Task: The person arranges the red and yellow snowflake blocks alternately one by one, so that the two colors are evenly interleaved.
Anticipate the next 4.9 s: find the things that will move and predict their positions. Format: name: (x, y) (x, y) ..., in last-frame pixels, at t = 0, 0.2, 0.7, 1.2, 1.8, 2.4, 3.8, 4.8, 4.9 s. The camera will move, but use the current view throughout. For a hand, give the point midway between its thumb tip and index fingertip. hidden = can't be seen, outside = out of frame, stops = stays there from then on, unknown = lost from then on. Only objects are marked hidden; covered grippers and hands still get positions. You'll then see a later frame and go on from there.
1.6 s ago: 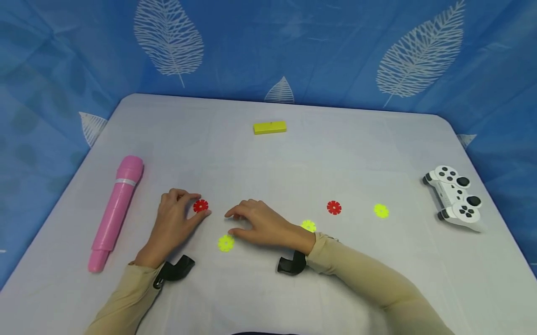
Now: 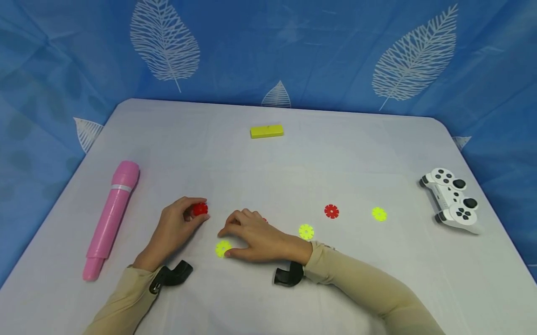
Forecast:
red snowflake block: (200, 209) (202, 201) (235, 168) (248, 164) (248, 167) stops
left hand: (207, 209) (209, 202) (240, 168) (254, 164) (254, 168) (252, 173) (252, 167) stops
right hand: (223, 248) (223, 248) (223, 248) (223, 248) (222, 247) (222, 245) (222, 252) (219, 264) (220, 264)

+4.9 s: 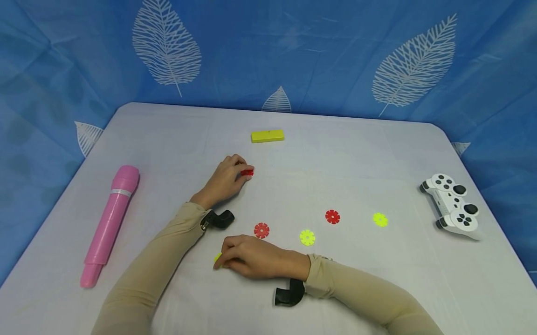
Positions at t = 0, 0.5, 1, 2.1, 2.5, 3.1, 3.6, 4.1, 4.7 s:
yellow snowflake block: (219, 258) (227, 250) (255, 195) (259, 170) (259, 171) stops
left hand: (254, 173) (254, 174) (254, 174) (253, 174) (253, 173) (254, 173) (261, 175) (266, 175) (267, 176)
right hand: (221, 270) (225, 256) (257, 196) (261, 169) (261, 170) (268, 169) (257, 213) (259, 240) (260, 238)

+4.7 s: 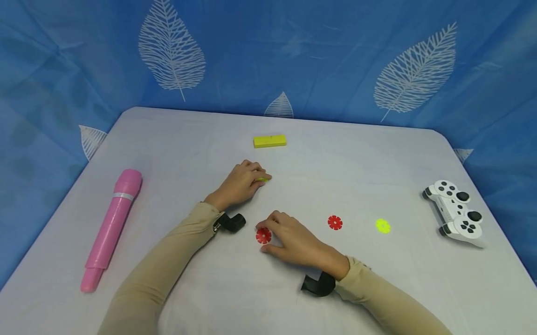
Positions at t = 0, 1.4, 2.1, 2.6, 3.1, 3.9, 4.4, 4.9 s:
red snowflake block: (263, 235) (263, 241) (269, 233) (277, 217) (288, 203) (279, 179) (276, 175) (275, 176)
right hand: (261, 242) (257, 247) (261, 237) (274, 219) (288, 204) (279, 178) (275, 173) (274, 174)

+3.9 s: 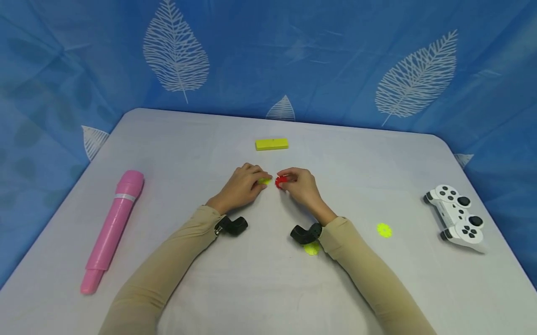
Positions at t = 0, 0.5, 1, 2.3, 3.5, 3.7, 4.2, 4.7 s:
left hand: (270, 182) (270, 181) (270, 181) (276, 180) (283, 184) stops
right hand: (281, 180) (277, 175) (276, 176) (298, 213) (308, 249) stops

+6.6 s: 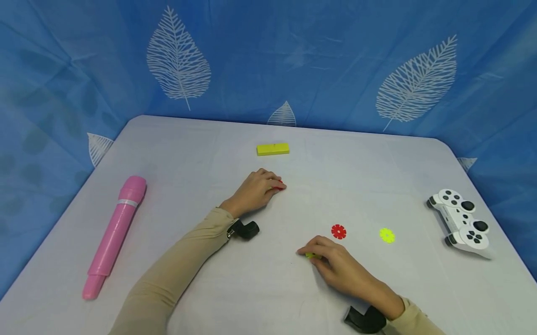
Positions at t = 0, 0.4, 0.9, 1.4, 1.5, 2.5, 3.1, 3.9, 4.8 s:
yellow snowflake block: (311, 255) (313, 254) (314, 250) (317, 244) (319, 241) (316, 204) (292, 183) stops
right hand: (305, 259) (307, 258) (311, 253) (314, 244) (317, 242) (314, 203) (292, 182) (291, 183) (293, 186)

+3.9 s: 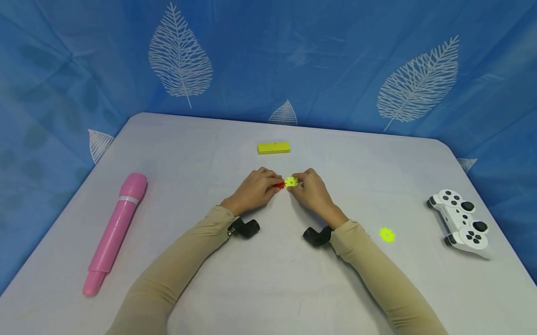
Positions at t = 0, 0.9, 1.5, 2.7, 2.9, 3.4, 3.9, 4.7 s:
left hand: (283, 185) (283, 185) (288, 184) (297, 187) stops
right hand: (292, 182) (294, 185) (318, 213) (338, 234) (338, 234) (339, 234) (335, 238) (330, 241)

